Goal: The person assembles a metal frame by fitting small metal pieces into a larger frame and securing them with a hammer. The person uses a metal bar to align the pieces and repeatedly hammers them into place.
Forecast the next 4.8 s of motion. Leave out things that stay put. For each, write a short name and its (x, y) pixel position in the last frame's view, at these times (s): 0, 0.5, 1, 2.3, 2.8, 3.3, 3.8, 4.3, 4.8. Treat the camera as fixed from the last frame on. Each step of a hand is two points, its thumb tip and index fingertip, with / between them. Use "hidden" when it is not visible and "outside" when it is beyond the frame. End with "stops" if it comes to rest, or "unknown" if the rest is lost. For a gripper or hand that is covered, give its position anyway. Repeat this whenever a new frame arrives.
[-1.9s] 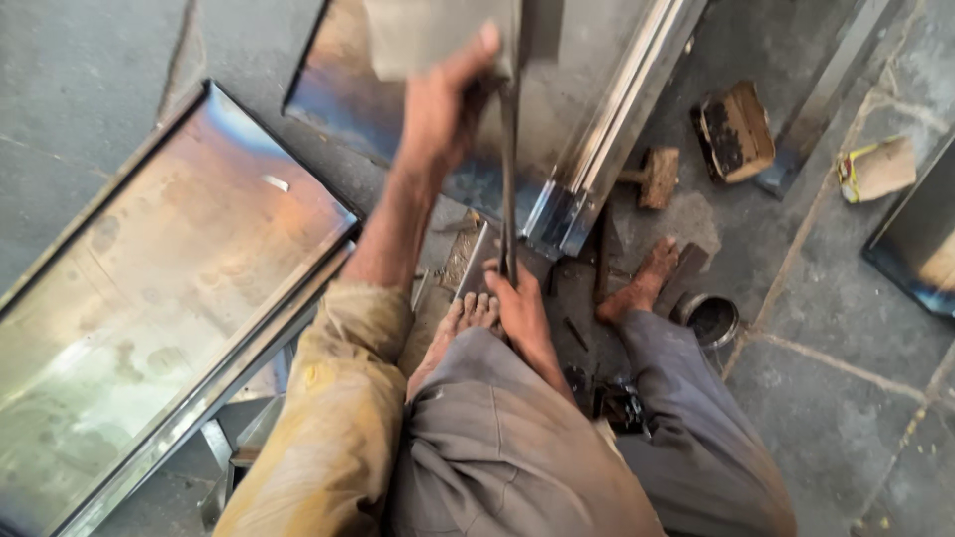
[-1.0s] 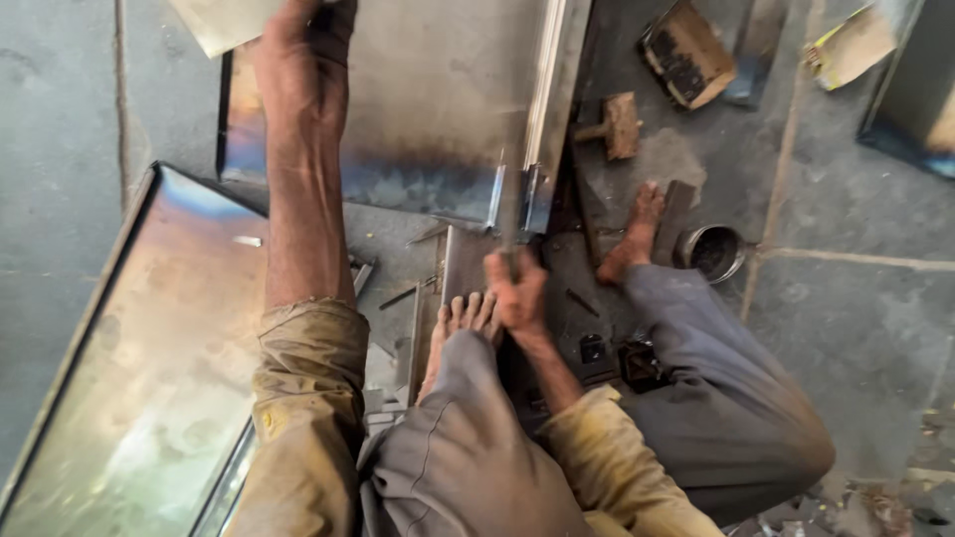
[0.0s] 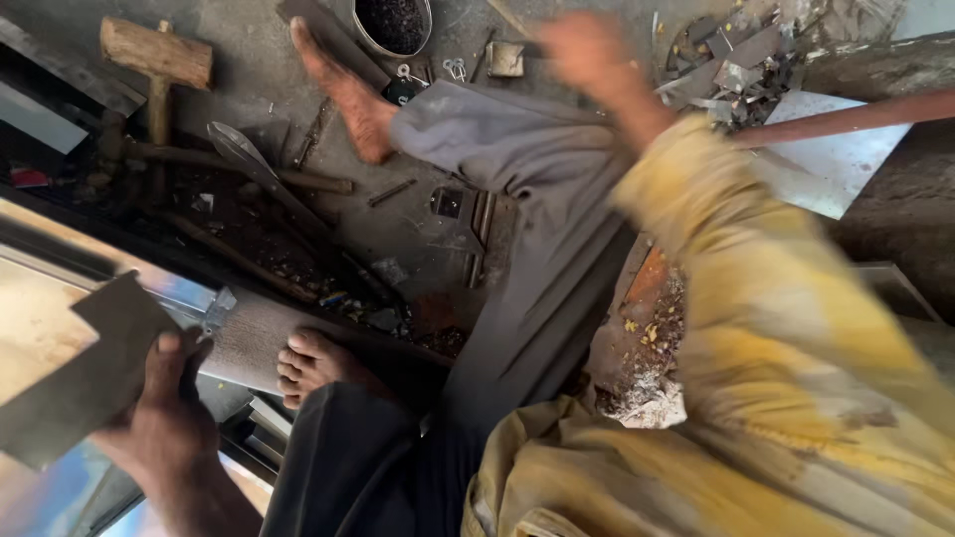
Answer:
L-shaped sheet metal piece: (87, 373) (258, 308) (298, 232) (261, 335) (282, 333) (286, 290) (271, 318) (294, 305) (301, 306)
L-shaped sheet metal piece: hidden hidden hidden hidden hidden (264, 356) (113, 373) stops
left hand: (168, 338)/(135, 329) (310, 323)/(311, 306) (212, 362)/(247, 342) (278, 359)/(224, 306) (288, 348)/(239, 299) (228, 370)/(230, 350) (287, 339)/(269, 330) (321, 318)/(274, 333) (328, 320)/(281, 336)
right hand: (540, 60)/(534, 31) (337, 255)/(314, 232) (340, 238)/(331, 221) (305, 367)/(283, 307) (319, 354)/(296, 304) (308, 301)/(281, 280) (312, 301)/(302, 273) (337, 297)/(334, 289) (345, 294)/(342, 290)

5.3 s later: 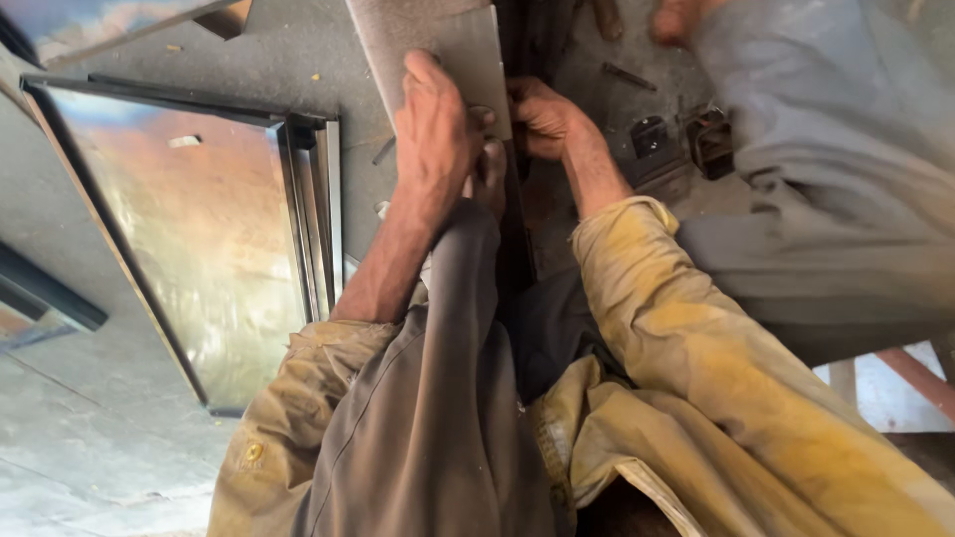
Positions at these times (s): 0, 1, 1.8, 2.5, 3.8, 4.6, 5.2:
L-shaped sheet metal piece: (475, 72) (499, 78) (494, 82) (476, 88) (525, 84) (536, 100) (541, 97)
left hand: (481, 112)/(437, 76) (499, 84)/(474, 101) (499, 85)/(474, 102) (458, 70)/(441, 52) (466, 97)/(447, 76) (509, 184)/(484, 141) (521, 174)/(494, 129)
right hand: (485, 119)/(468, 99) (507, 80)/(508, 78) (500, 77)/(500, 85) (557, 44)/(550, 40) unknown

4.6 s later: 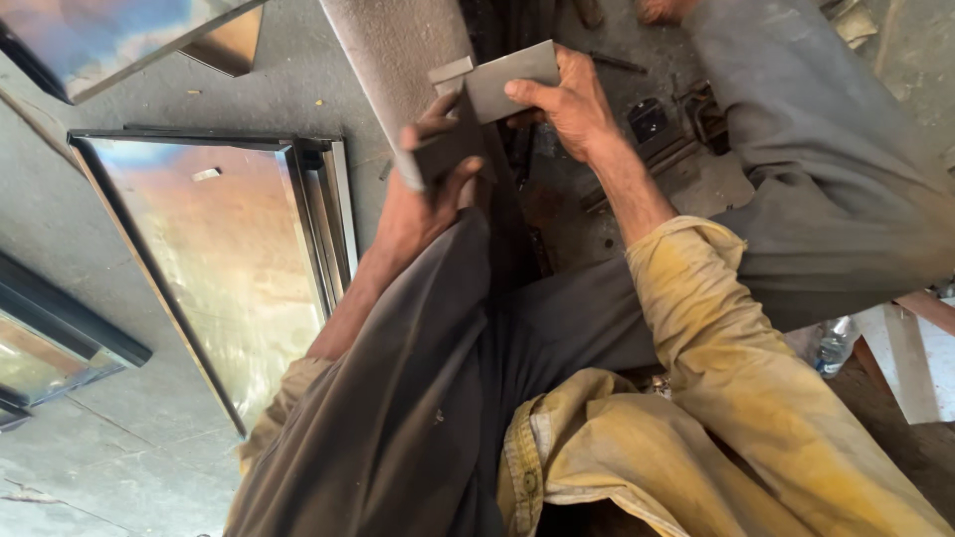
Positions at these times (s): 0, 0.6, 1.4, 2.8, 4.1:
L-shaped sheet metal piece: (500, 84) (501, 78) (501, 90) (447, 85) (373, 74)
flat steel bar: (442, 152) (451, 158) (452, 162) (549, 200) (381, 39)
left hand: (476, 165)/(449, 124) (494, 158)/(464, 117) (492, 157)/(463, 118) (504, 215)/(478, 179) (384, 63)/(376, 48)
right hand: (510, 90)/(513, 67) (508, 84)/(513, 47) (511, 86)/(520, 58) (533, 224)/(546, 183) (395, 62)/(401, 32)

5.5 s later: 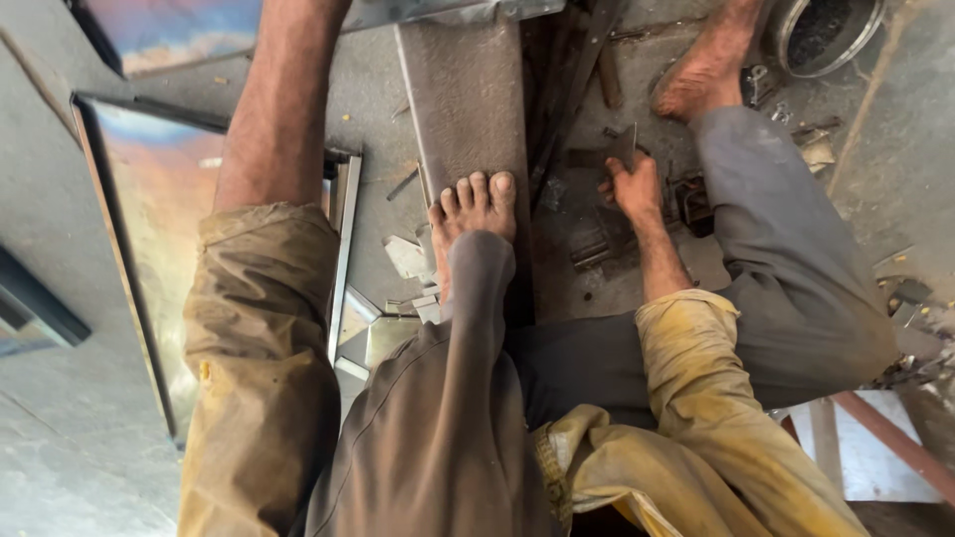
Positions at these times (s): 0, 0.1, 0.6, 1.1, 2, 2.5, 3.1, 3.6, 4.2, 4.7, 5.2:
L-shaped sheet metal piece: hidden (363, 5) outside (524, 101) (496, 127) (502, 130) (501, 145) (558, 128) (528, 134) (515, 140) (515, 146)
left hand: (495, 208)/(495, 183) (495, 205)/(493, 183) (491, 100)/(492, 55) (517, 155)/(493, 91) (516, 113)/(473, 88) (514, 114)/(474, 76) (510, 121)/(470, 79) (526, 149)/(534, 120) (545, 155)/(508, 170) (529, 151)/(506, 175) (528, 168)/(516, 163)
right hand: (610, 162)/(611, 164) (610, 169)/(617, 167) (591, 153)/(601, 124) (575, 109)/(576, 83) (542, 102)/(542, 83) (542, 103)/(545, 89) (520, 110)/(512, 98) (577, 97)/(555, 107) (544, 136)/(549, 121) (552, 141)/(527, 146) (551, 141)/(527, 147)

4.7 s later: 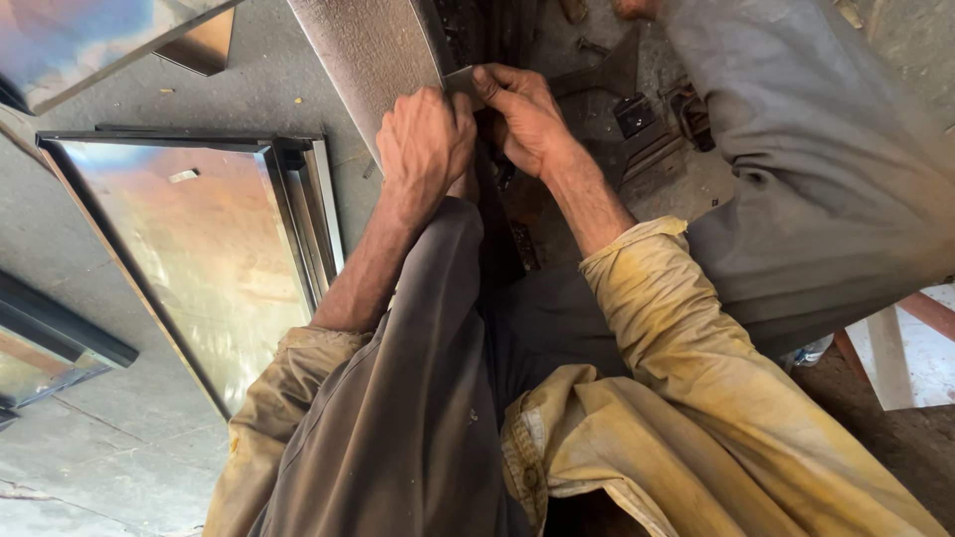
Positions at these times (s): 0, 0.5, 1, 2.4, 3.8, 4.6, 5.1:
L-shaped sheet metal piece: (463, 85) (466, 91) (468, 95) (461, 34) (491, 72) (490, 58) (490, 59)
flat steel bar: hidden hidden hidden hidden (387, 62) (414, 82) (413, 84)
left hand: (458, 93)/(444, 127) (466, 112)/(452, 110) (475, 119)/(465, 124) (461, 86)/(440, 70) (456, 79)/(427, 15) (456, 88)/(420, 30) (449, 83)/(424, 43)
right hand: (479, 75)/(460, 88) (479, 75)/(461, 89) (475, 93)/(466, 94) (477, 90)/(495, 100) (508, 78)/(516, 47) (498, 60)/(497, 30) (496, 61)/(501, 26)

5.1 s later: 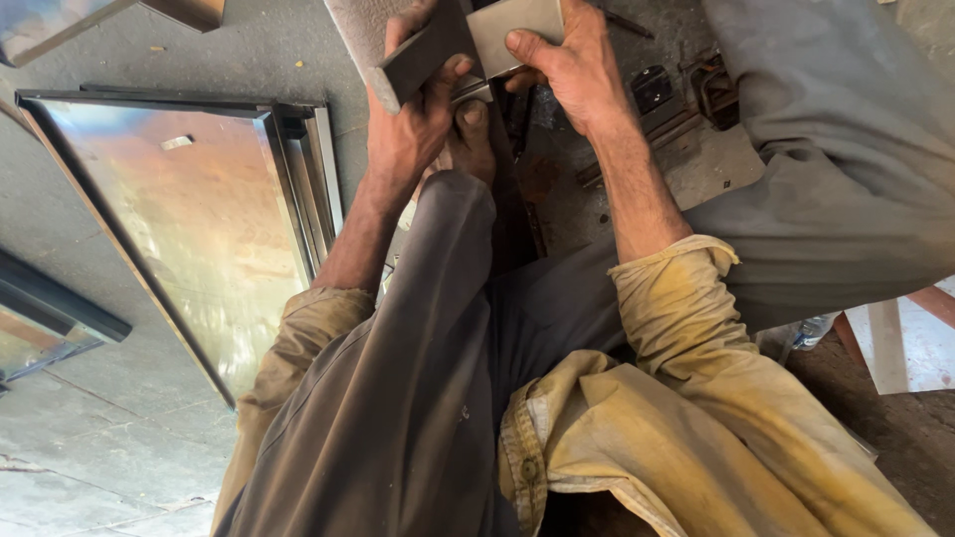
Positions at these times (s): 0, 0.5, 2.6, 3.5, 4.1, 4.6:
L-shaped sheet metal piece: (507, 33) (486, 53) outside outside outside outside
left hand: (463, 57)/(437, 11) (468, 60)/(443, 22) outside outside outside outside
right hand: (513, 35)/outside (486, 69)/(500, 52) outside outside outside outside

